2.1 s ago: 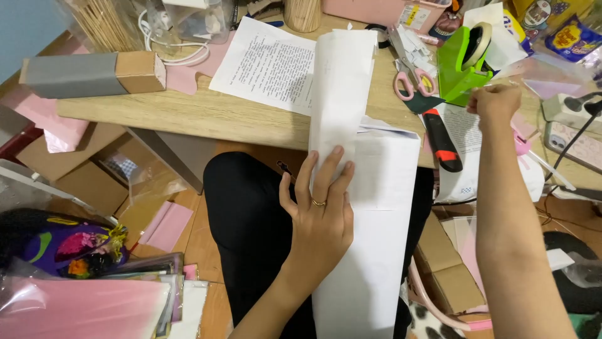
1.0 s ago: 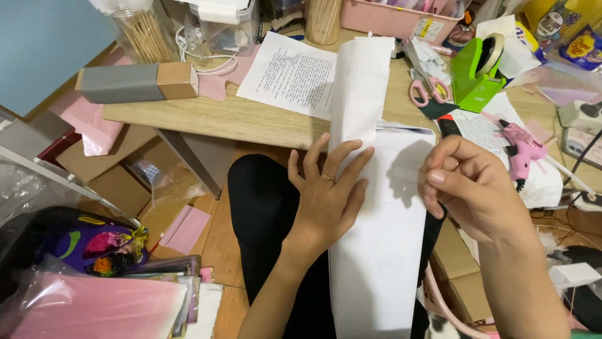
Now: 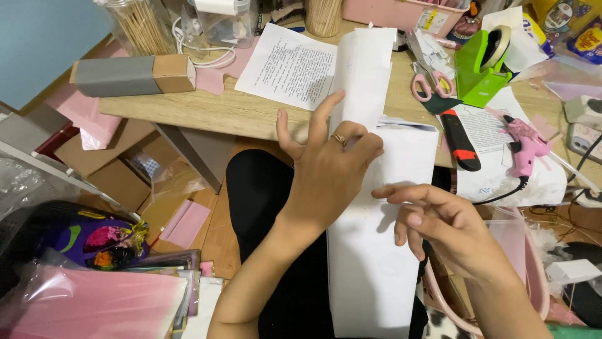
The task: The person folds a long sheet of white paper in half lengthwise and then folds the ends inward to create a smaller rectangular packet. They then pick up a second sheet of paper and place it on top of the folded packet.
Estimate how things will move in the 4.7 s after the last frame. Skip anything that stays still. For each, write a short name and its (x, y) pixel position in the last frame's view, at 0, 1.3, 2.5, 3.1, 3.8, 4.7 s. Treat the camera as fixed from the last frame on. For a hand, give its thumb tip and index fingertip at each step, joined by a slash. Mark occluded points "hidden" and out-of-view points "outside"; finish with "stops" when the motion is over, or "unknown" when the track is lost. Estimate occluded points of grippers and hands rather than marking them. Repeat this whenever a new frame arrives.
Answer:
long folded white paper packet: (378, 193) (375, 187) (375, 190) (379, 187) (426, 198) (386, 293)
white sheet with handwriting: (293, 69) (293, 69) (293, 69) (298, 78) (330, 24) (246, 148)
strip of clear tape: (380, 172) (388, 161) hidden hidden hidden hidden
left hand: (370, 136)/(369, 155) (384, 140)/(372, 120) (298, 127)/(298, 111) (327, 132)/(305, 104) (242, 68)/(245, 70) (338, 210)/(333, 195)
right hand: (409, 217)/(391, 202) (422, 218)/(409, 207) (438, 181)/(432, 161) (445, 139)/(408, 120) (502, 179)/(488, 158) (463, 289)/(408, 179)

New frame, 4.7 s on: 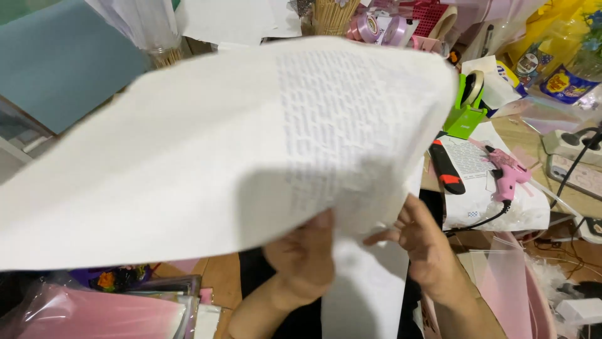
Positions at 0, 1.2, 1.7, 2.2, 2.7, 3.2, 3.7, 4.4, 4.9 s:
long folded white paper packet: (367, 282) (371, 226) (369, 228) (370, 225) (348, 215) (347, 217) (350, 221) (367, 215) (368, 213)
white sheet with handwriting: (254, 151) (456, 154) (444, 150) (408, 156) (358, 149) (356, 151) (365, 154) (385, 148) (390, 146)
left hand: (326, 208)/(322, 196) (372, 234)/(373, 206) (360, 206)/(364, 196) (355, 208)/(354, 189) (336, 205)/(314, 181) (329, 206)/(316, 182) (341, 213)/(317, 181) (358, 198)/(328, 173) (353, 203)/(330, 172)
right hand: (424, 268)/(388, 189) (515, 213)/(530, 192) (505, 201)/(522, 181) (457, 223)/(489, 194) (396, 201)/(394, 174) (399, 168)/(387, 151) (404, 161)/(385, 151) (434, 191)/(426, 160) (375, 200)/(414, 162)

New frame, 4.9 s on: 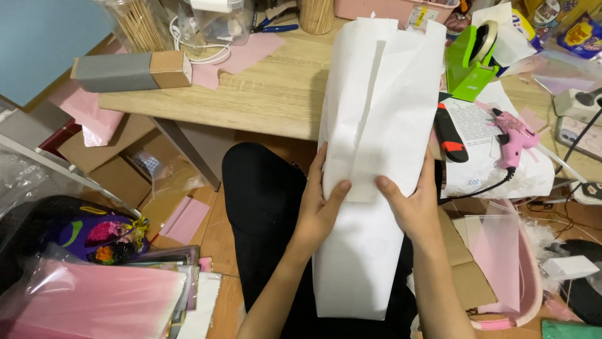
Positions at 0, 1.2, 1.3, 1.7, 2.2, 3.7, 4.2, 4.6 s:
white sheet with handwriting: (395, 113) (406, 118) (406, 117) (407, 117) (412, 117) (402, 112) (400, 112) (398, 105)
left hand: (351, 178)/(325, 143) (340, 176)/(323, 143) (341, 179)/(320, 143) (370, 192)/(368, 162) (365, 189)/(374, 165) (362, 189)/(365, 158) (361, 190)/(335, 147) (358, 190)/(343, 150)
right hand: (375, 175)/(419, 129) (378, 175)/(399, 137) (375, 174)/(396, 138) (376, 171)/(394, 140) (387, 170)/(407, 143) (379, 201)/(360, 188) (376, 186)/(351, 146) (377, 178)/(353, 128)

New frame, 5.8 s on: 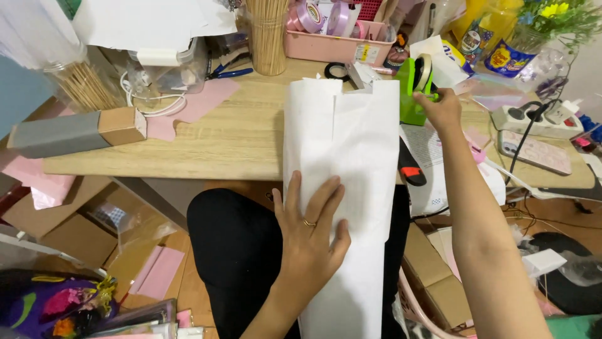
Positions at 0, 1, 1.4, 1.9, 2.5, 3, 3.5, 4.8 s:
long folded white paper packet: (343, 218) (330, 229) (329, 231) (329, 234) (330, 231) (316, 233) (308, 223) (297, 227)
white sheet with handwriting: (362, 155) (346, 165) (348, 167) (348, 170) (347, 168) (335, 166) (330, 157) (322, 171)
green tape dispenser: (416, 91) (390, 146) (380, 145) stops
strip of clear tape: hidden hidden hidden hidden (399, 144) (427, 172) (314, 212) (296, 207)
left hand: (339, 218)/(342, 190) (323, 225)/(322, 191) (325, 226)/(325, 191) (324, 227)/(325, 192) (324, 224)/(323, 195) (288, 210)/(305, 188) (307, 196)/(305, 183) (277, 168)/(287, 177)
right hand: (415, 92)/(438, 90) (378, 144)/(396, 132) (398, 116)/(414, 110) (389, 120)/(407, 106) (397, 147)/(402, 149) (432, 174)/(434, 169) (330, 220)/(315, 198) (308, 211)/(326, 207)

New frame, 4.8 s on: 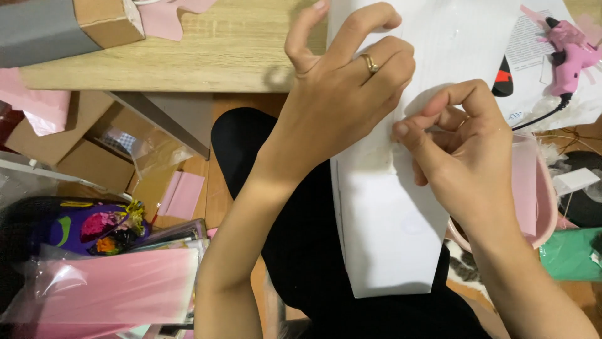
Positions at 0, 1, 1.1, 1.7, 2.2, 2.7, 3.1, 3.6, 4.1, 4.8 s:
long folded white paper packet: (395, 146) (409, 137) (416, 132) (426, 128) (434, 139) (369, 141) (322, 141) (303, 149) (377, 138) (395, 129)
white sheet with handwriting: (451, 57) (456, 57) (463, 47) (476, 33) (478, 45) (378, 50) (327, 51) (285, 68) (351, 43) (376, 70)
left hand: (373, 54)/(401, 66) (413, 72)/outside (407, 71)/outside (414, 72)/(345, 4) (401, 111)/(350, 57) (337, 111)/(300, 71) (239, 111)/(243, 86) (197, 132)/(217, 132) (218, 99)/(226, 61) (301, 73)/(297, 53)
right hand: (401, 124)/(435, 118) (402, 152)/(425, 111) (401, 145)/(426, 108) (421, 177)/(395, 147) (480, 136)/(526, 59) (417, 132)/(426, 76) (374, 116)/(388, 71) (369, 115)/(369, 80) (437, 245)/(514, 144) (357, 207)/(396, 166)

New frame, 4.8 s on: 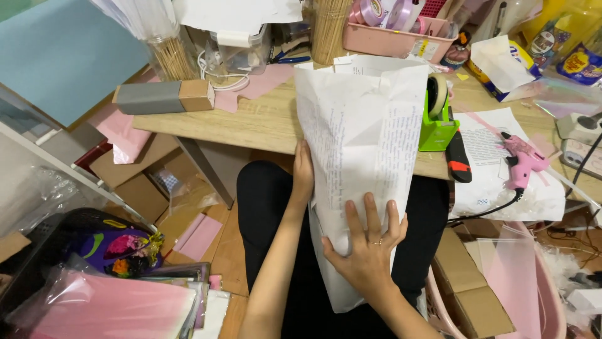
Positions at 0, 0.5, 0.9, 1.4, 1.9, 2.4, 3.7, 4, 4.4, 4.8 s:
long folded white paper packet: (359, 186) (357, 187) (354, 192) (350, 188) (356, 181) (345, 185) (343, 181) (344, 178) (342, 181) (358, 181)
white sheet with handwriting: (348, 146) (346, 141) (341, 141) (338, 138) (342, 136) (329, 138) (328, 135) (331, 132) (329, 134) (348, 136)
strip of clear tape: hidden hidden hidden hidden hidden hidden (449, 121) (451, 127) (450, 157) (424, 189)
left hand: (302, 142)/(305, 131) (357, 191)/(318, 145) (357, 190)/(318, 148) (359, 190)/(325, 155) (359, 184)/(353, 159) (329, 181)/(326, 153) (327, 180)/(326, 153) (328, 178)/(329, 151) (327, 177)/(328, 152) (349, 182)/(351, 168)
right hand: (323, 237)/(347, 204) (327, 239)/(348, 204) (379, 188)/(397, 155) (359, 115)/(386, 61) (431, 70)/(451, 47) (443, 112)/(452, 109) (451, 136)/(455, 138) (450, 135)/(455, 144) (453, 159)/(463, 163) (424, 177)/(430, 179)

